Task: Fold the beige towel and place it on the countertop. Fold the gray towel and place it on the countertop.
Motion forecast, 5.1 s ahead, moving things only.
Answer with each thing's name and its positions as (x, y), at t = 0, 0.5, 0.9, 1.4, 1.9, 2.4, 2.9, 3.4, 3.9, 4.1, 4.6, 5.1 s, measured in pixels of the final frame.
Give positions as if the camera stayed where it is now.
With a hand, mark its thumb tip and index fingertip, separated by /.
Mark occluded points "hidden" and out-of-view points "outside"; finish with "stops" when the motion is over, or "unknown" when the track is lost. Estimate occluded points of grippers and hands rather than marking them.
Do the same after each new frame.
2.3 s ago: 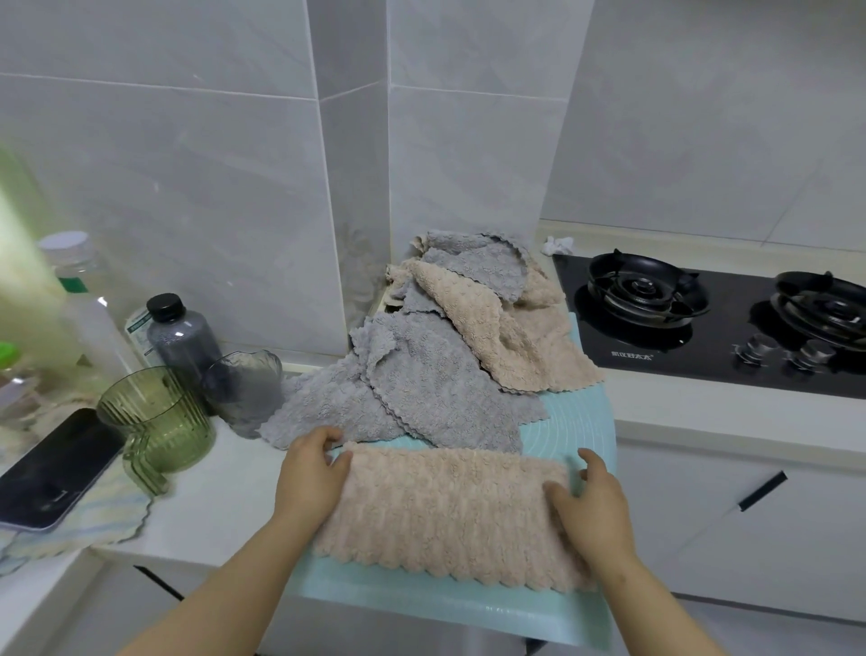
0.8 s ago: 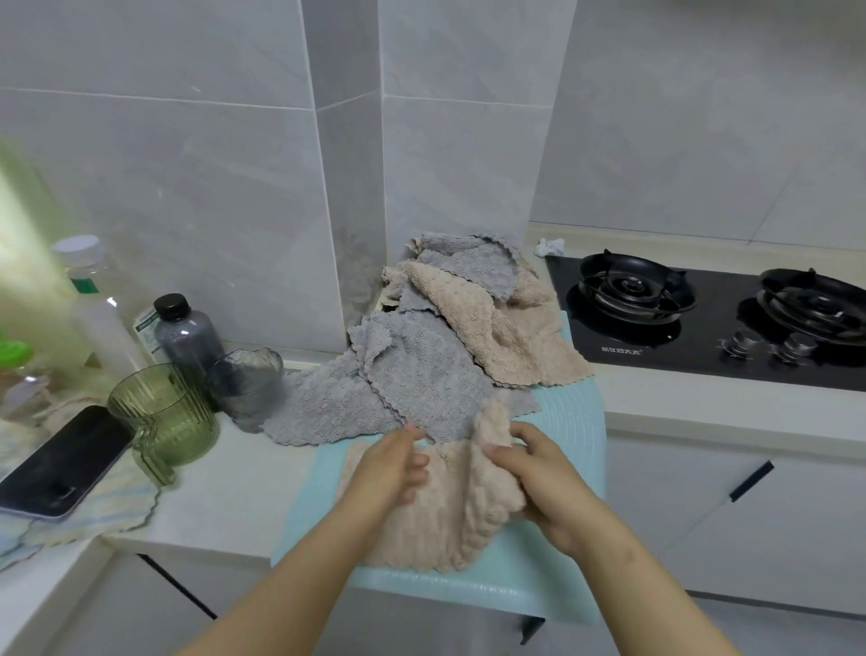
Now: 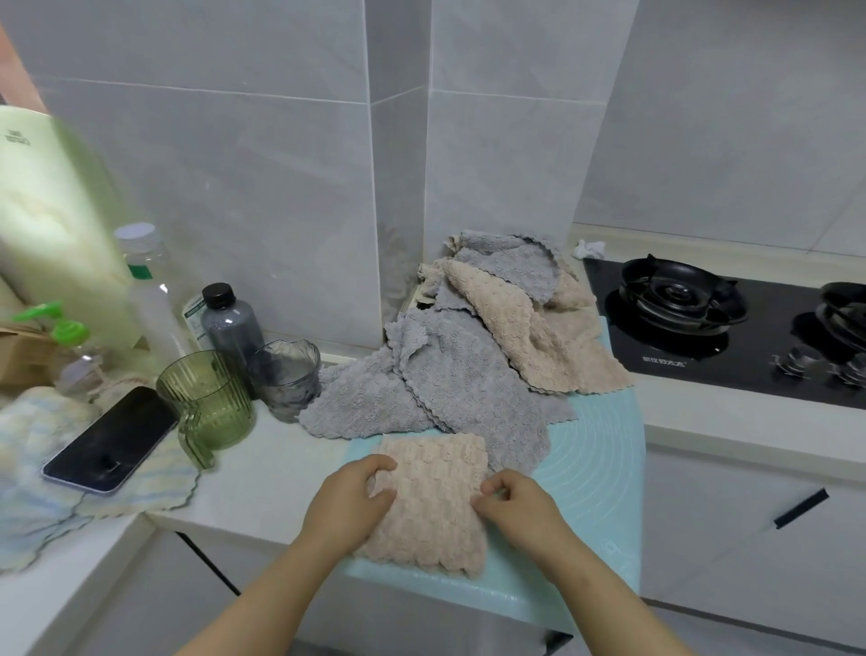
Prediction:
beige towel: (430, 503) (425, 502) (435, 489) (576, 477) outside outside outside outside outside outside outside outside
left hand: (391, 484)/(396, 458) (414, 494)/(376, 460) (411, 468)/(393, 410) (553, 471)/(562, 434) outside outside outside outside outside outside outside outside
right hand: (472, 492)/(479, 494) (448, 490)/(476, 490) (471, 482)/(470, 481) (602, 483)/(602, 459) outside outside outside outside outside outside outside outside

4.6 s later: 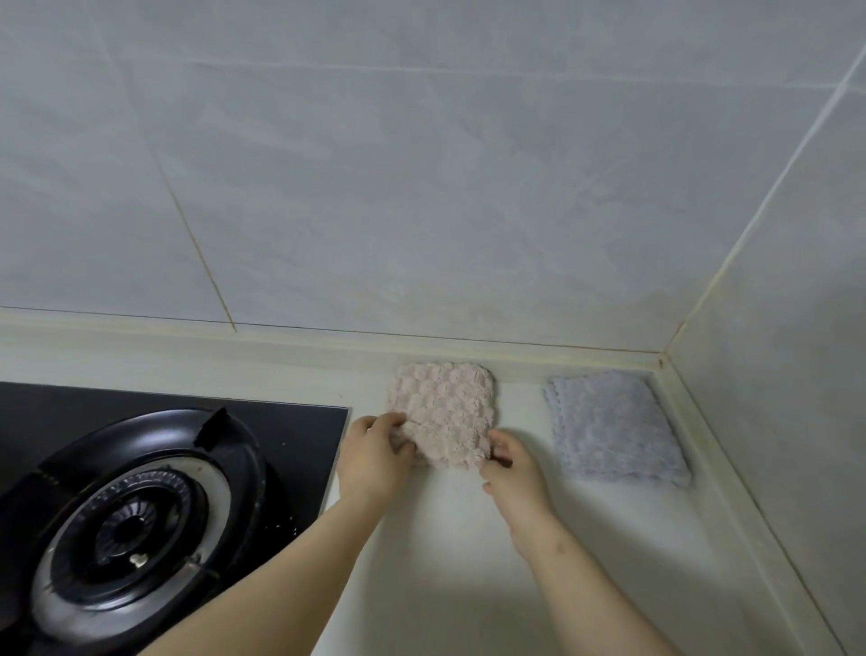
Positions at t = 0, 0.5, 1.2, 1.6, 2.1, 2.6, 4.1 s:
beige towel: (444, 413) (417, 457) hidden hidden hidden hidden hidden
left hand: (403, 439)/(402, 410) (271, 528)/(283, 509) unknown
right hand: (481, 460)/(480, 428) (343, 551)/(325, 543) unknown

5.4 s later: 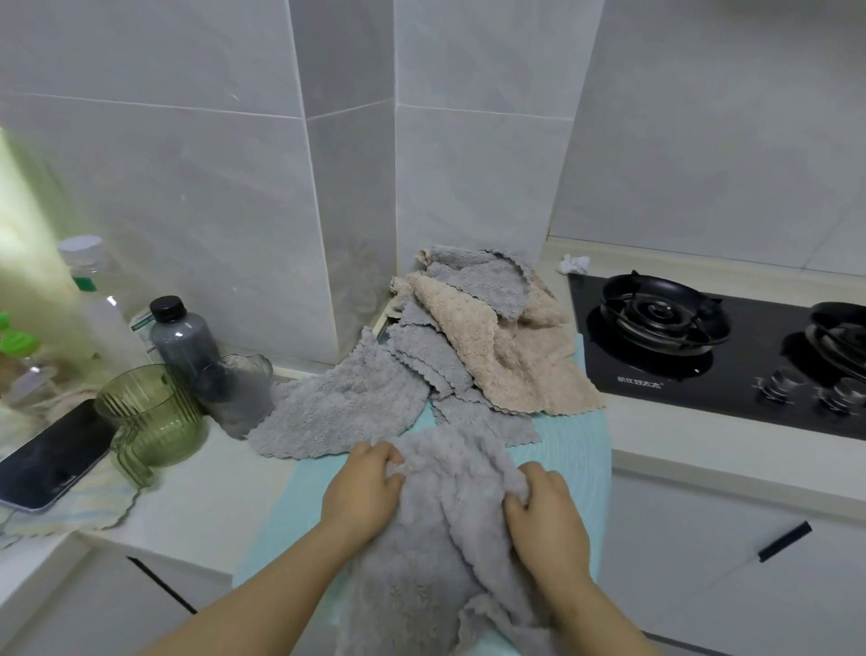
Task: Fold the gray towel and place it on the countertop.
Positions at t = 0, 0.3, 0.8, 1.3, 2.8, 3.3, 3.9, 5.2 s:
gray towel: (440, 541) (456, 499) (476, 497) (474, 506) (462, 550) (469, 525) (476, 511) (438, 532)
left hand: (401, 464)/(400, 454) (390, 420)/(398, 397) (406, 525)/(422, 527) (396, 628)/(415, 547) (346, 562)/(341, 562) (384, 452)/(383, 438) (388, 427)/(391, 420) (453, 529)/(447, 485)
right hand: (514, 486)/(510, 487) (542, 473)/(565, 420) (511, 569)/(502, 563) outside/(498, 560) (546, 626)/(579, 647) (582, 507)/(578, 508) (581, 483)/(578, 484) (534, 519)/(541, 533)

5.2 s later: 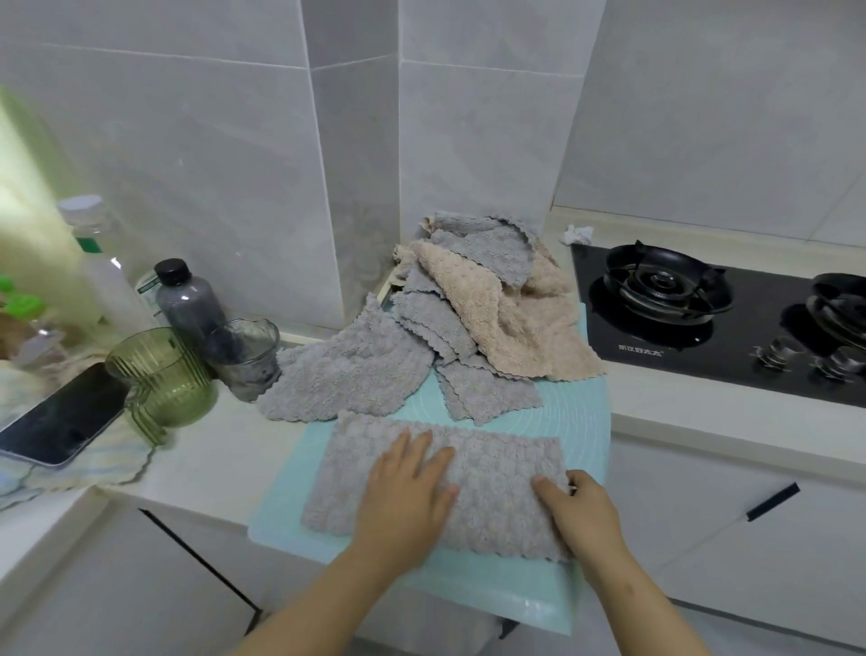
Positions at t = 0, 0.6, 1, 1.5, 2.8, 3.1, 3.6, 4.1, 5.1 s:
gray towel: (444, 487) (434, 485) (399, 480) (369, 477) (369, 475) (370, 477) (355, 481) (359, 484) outside
left hand: (459, 483)/(452, 444) (430, 437)/(422, 425) (389, 455)/(376, 390) (337, 464)/(351, 436) (373, 472)/(333, 424) (366, 467)/(331, 445) (353, 471)/(337, 456) (348, 477)/(354, 471) (797, 533)/(785, 484)
right hand: (536, 475)/(542, 488) (503, 454)/(500, 459) (460, 449)/(447, 450) (436, 461)/(424, 459) (382, 470)/(421, 428) (397, 469)/(439, 437) (393, 486)/(433, 434) (405, 487)/(417, 443) outside

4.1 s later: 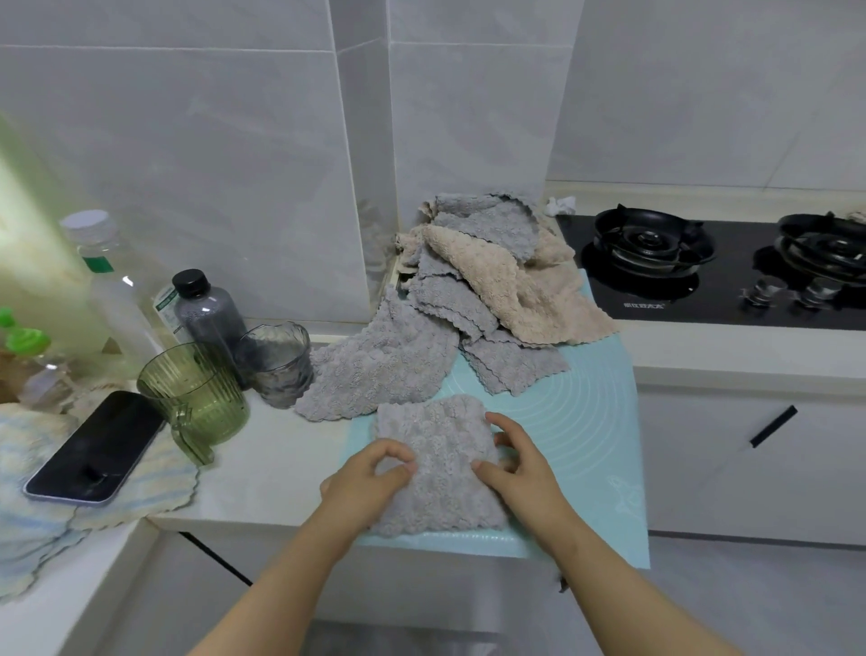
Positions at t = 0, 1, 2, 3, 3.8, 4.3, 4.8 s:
gray towel: (437, 464) outside outside outside outside outside hidden
left hand: (417, 461)/(417, 455) (827, 442)/(810, 401) outside outside outside outside outside
right hand: (469, 462)/(475, 418) outside outside outside outside outside outside

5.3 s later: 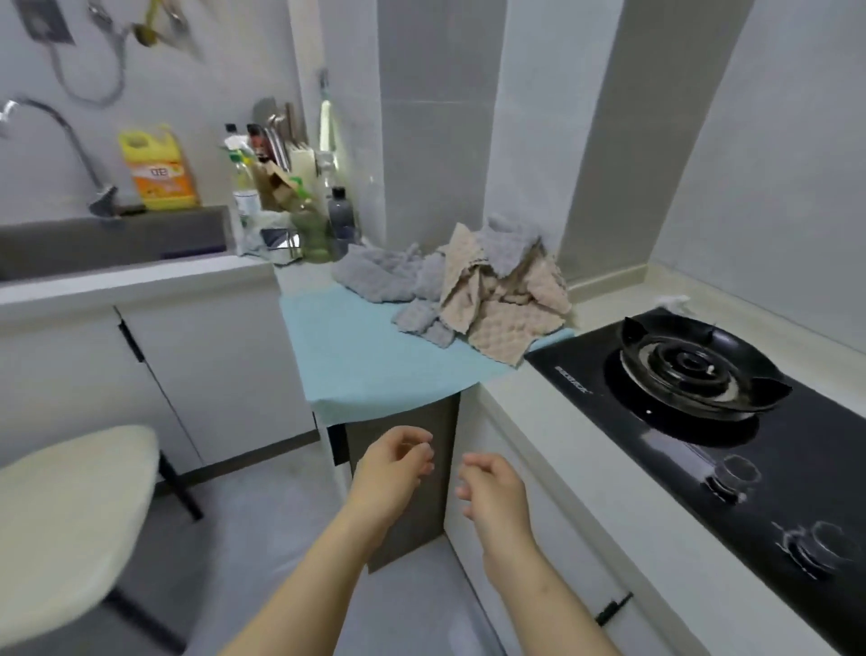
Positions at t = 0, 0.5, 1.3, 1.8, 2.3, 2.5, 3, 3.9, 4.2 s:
gray towel: (379, 273) (379, 273) (382, 275) (358, 267) (351, 289) (354, 289) (353, 281) (332, 309) (333, 320)
left hand: (425, 446)/(436, 437) (331, 320)/(339, 316) (343, 284)/(346, 279) (334, 274)/(330, 265) (328, 279)/(332, 266) (325, 285)/(343, 263) (331, 278)/(335, 274) (329, 273)/(321, 288) (336, 285)/(335, 281)
right hand: (465, 469)/(459, 455) (374, 328)/(369, 321) (355, 293)/(369, 295) (344, 280)/(349, 282) (345, 292)/(339, 299) (348, 290)/(340, 298) (316, 281)/(354, 285) (336, 276)/(338, 283) (331, 291)/(334, 293)

